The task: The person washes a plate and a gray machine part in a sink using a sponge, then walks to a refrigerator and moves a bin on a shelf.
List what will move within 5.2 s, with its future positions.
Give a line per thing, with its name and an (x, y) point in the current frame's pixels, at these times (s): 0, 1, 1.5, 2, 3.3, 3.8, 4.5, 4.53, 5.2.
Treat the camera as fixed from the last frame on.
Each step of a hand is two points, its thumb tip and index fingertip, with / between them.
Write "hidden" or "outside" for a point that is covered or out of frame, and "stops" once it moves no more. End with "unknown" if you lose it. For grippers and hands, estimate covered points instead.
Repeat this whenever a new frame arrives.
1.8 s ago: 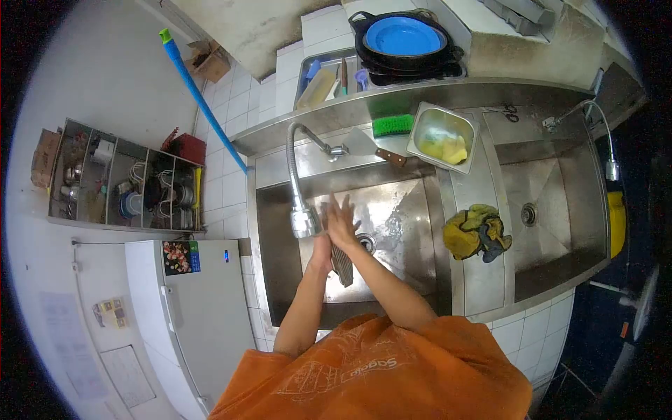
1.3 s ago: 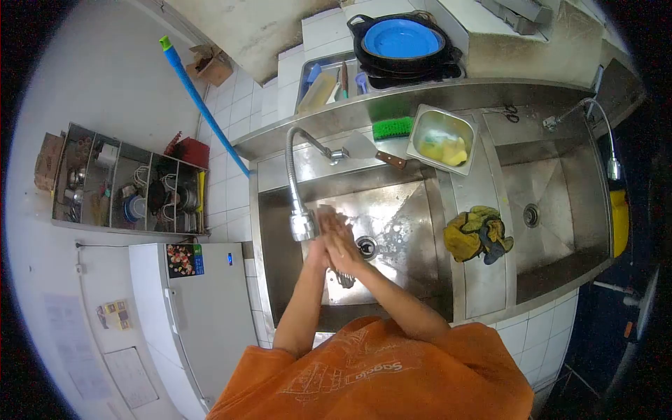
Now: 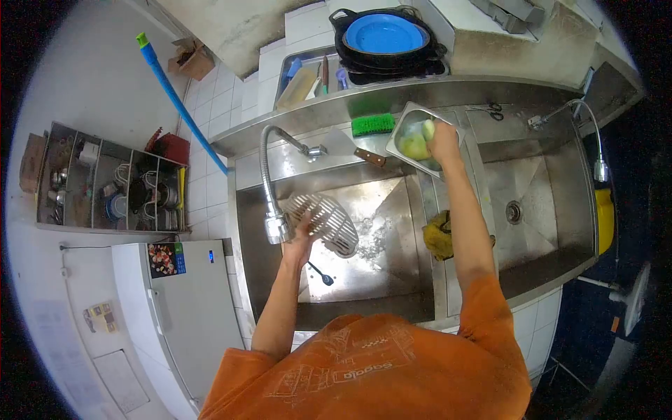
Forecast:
slotted metal plate: (323, 223) (344, 240) (352, 236) (355, 271) (343, 249) (319, 263) (342, 266) (340, 266) (328, 267)
yellow sponge: (429, 130) (346, 232) (367, 246) (357, 208) (416, 143) stops
left hand: (311, 216)/(306, 205) (314, 234)/(337, 227) (340, 233)/(336, 225) (340, 244)/(365, 246) (318, 227)/(323, 225) (305, 215)/(312, 206) (314, 217)/(330, 214) (313, 214)/(330, 211) (290, 227)/(313, 219)
right hand: (431, 136)/(433, 127) (334, 254)/(334, 244) (364, 258)/(372, 245) (356, 227)/(365, 210) (387, 181)/(389, 169) (307, 226)/(303, 224) (323, 223)/(326, 220) (322, 223)/(325, 220) (297, 217)/(303, 208)

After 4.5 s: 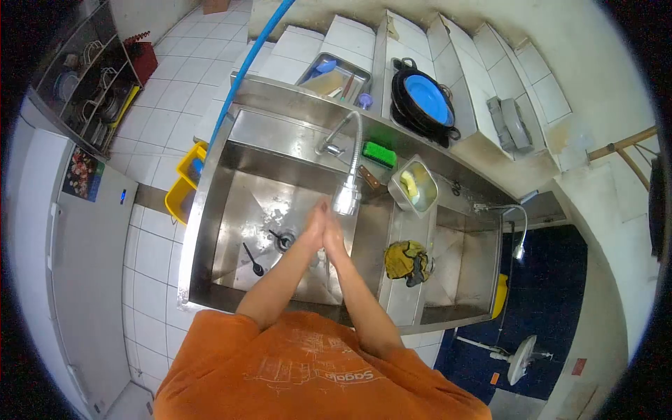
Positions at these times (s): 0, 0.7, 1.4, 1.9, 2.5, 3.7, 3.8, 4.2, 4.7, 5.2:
slotted metal plate: (327, 257) (325, 254) (329, 235) (299, 236) (313, 230) (316, 218) (316, 219) (312, 221) (319, 226) (312, 222)
left hand: (325, 201)/(336, 205) (312, 204)/(321, 205) (328, 198)/(341, 197) (293, 214)/(292, 207) (323, 198)/(323, 195) (318, 191)/(321, 188) (314, 191)/(324, 194) (317, 204)/(319, 199) (291, 224)/(290, 221) (306, 216)/(308, 216)
right hand: (328, 213)/(322, 211) (315, 197)/(312, 191) (328, 224)/(326, 220) (322, 189)/(295, 199) (320, 207)/(323, 200) (321, 205)/(319, 197) (321, 197)/(318, 189) (322, 209)/(330, 202) (316, 214)/(320, 205) (322, 212)/(323, 212)

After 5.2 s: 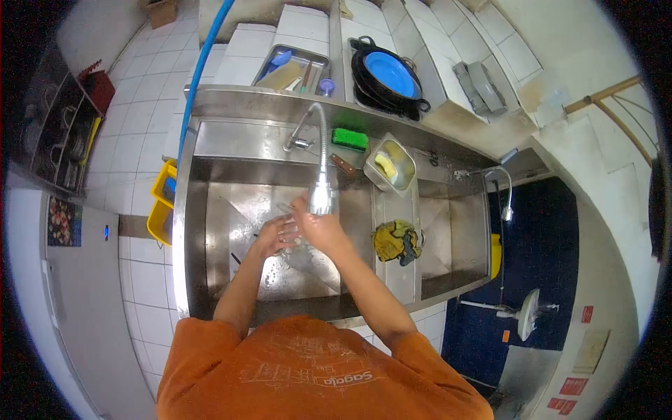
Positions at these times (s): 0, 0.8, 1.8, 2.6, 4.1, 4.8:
slotted metal plate: (293, 224) (345, 264) (356, 283) (543, 98) hidden hidden
black plastic utensil: (264, 239) (264, 239) (264, 239) (264, 239) (264, 239) (248, 245)
left hand: (286, 218)/(288, 216) (323, 168)/(332, 146) (321, 166)/(319, 147) (244, 300)/(230, 284) outside outside
right hand: (300, 214)/(301, 214) (356, 305)/(359, 301) (373, 309)/(376, 309) (527, 106)/(527, 106) (338, 276)/(337, 270) (245, 242)/(246, 242)

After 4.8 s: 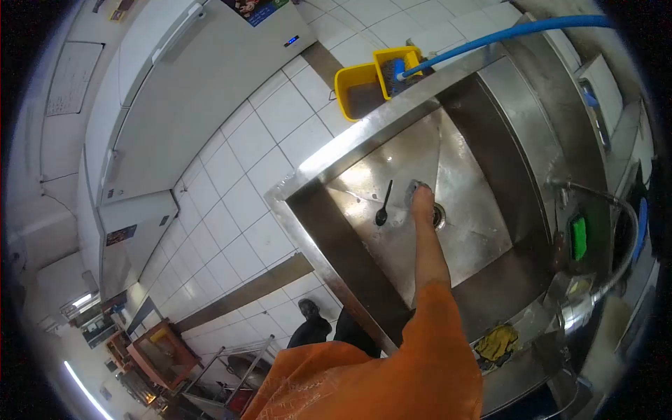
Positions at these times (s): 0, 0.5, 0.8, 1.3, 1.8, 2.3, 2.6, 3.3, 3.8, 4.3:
black plastic spoon: (384, 205) (384, 205) (388, 221) (404, 358) outside outside outside outside hidden hidden
black plastic utensil: (412, 192) (389, 198) (386, 218) (407, 351) outside outside outside hidden hidden hidden
left hand: (254, 406)/(254, 406) (242, 401)/(245, 401) (244, 390)/(243, 386) (199, 303)/(200, 295) (269, 318)/(269, 315) (383, 392)/(386, 384) (413, 392)/(413, 387) (438, 416)/(437, 410) outside outside
right hand: (416, 190)/(416, 190) (393, 185)/(402, 180) (392, 205)/(400, 199) (407, 363)/(414, 361) outside outside outside outside outside outside

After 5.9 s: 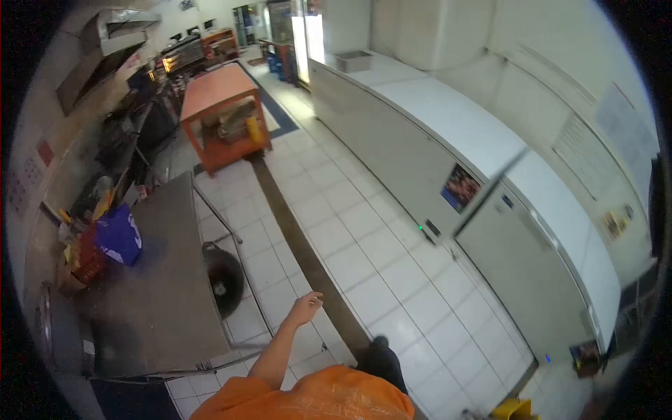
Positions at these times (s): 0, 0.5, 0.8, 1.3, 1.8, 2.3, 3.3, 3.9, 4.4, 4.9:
left hand: (321, 305)/(320, 298) (299, 299)/(296, 301) (283, 238)/(281, 243) (263, 118)/(260, 119) (298, 161)/(299, 165) (267, 91)/(266, 94) (264, 80)/(264, 83) (262, 65)/(262, 66) (253, 64)/(252, 65) (256, 60)/(256, 61)
right hand: (409, 413)/(409, 413) (421, 249)/(423, 249) (368, 150)/(367, 152) (334, 131)/(338, 133) (280, 68)/(280, 71) (322, 99)/(324, 101) (281, 58)/(283, 59) (302, 27)/(304, 26) (308, 22)/(311, 23) (296, 25)/(299, 27)

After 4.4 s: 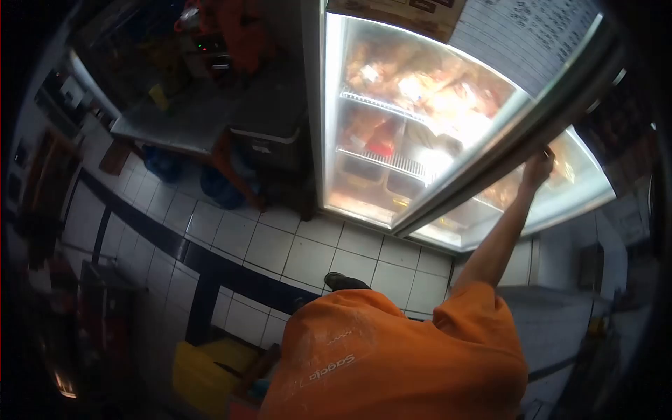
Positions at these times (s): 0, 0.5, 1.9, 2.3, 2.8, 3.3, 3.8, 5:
glass fridge door with dark posters: (536, 178) (546, 226) (536, 293) stops
glass fridge door with paper sheets: (420, 115) (420, 115) (419, 91) (420, 119) (310, 173) (290, 238) (282, 255) (289, 263)
left hand: (274, 365)/(273, 365) (217, 317)/(217, 314) (508, 160)/(500, 159) (505, 184)/(500, 181) (403, 308)/(393, 289) (396, 273)/(392, 266) (376, 280)/(370, 275) (367, 299)/(359, 294)
right hand: (542, 142)/(544, 146) (567, 237)/(562, 231) (461, 314)/(461, 313) (465, 314)/(464, 313) (449, 305)/(450, 306) (429, 270)/(430, 270) (419, 277)/(420, 277) (399, 192)/(394, 192)

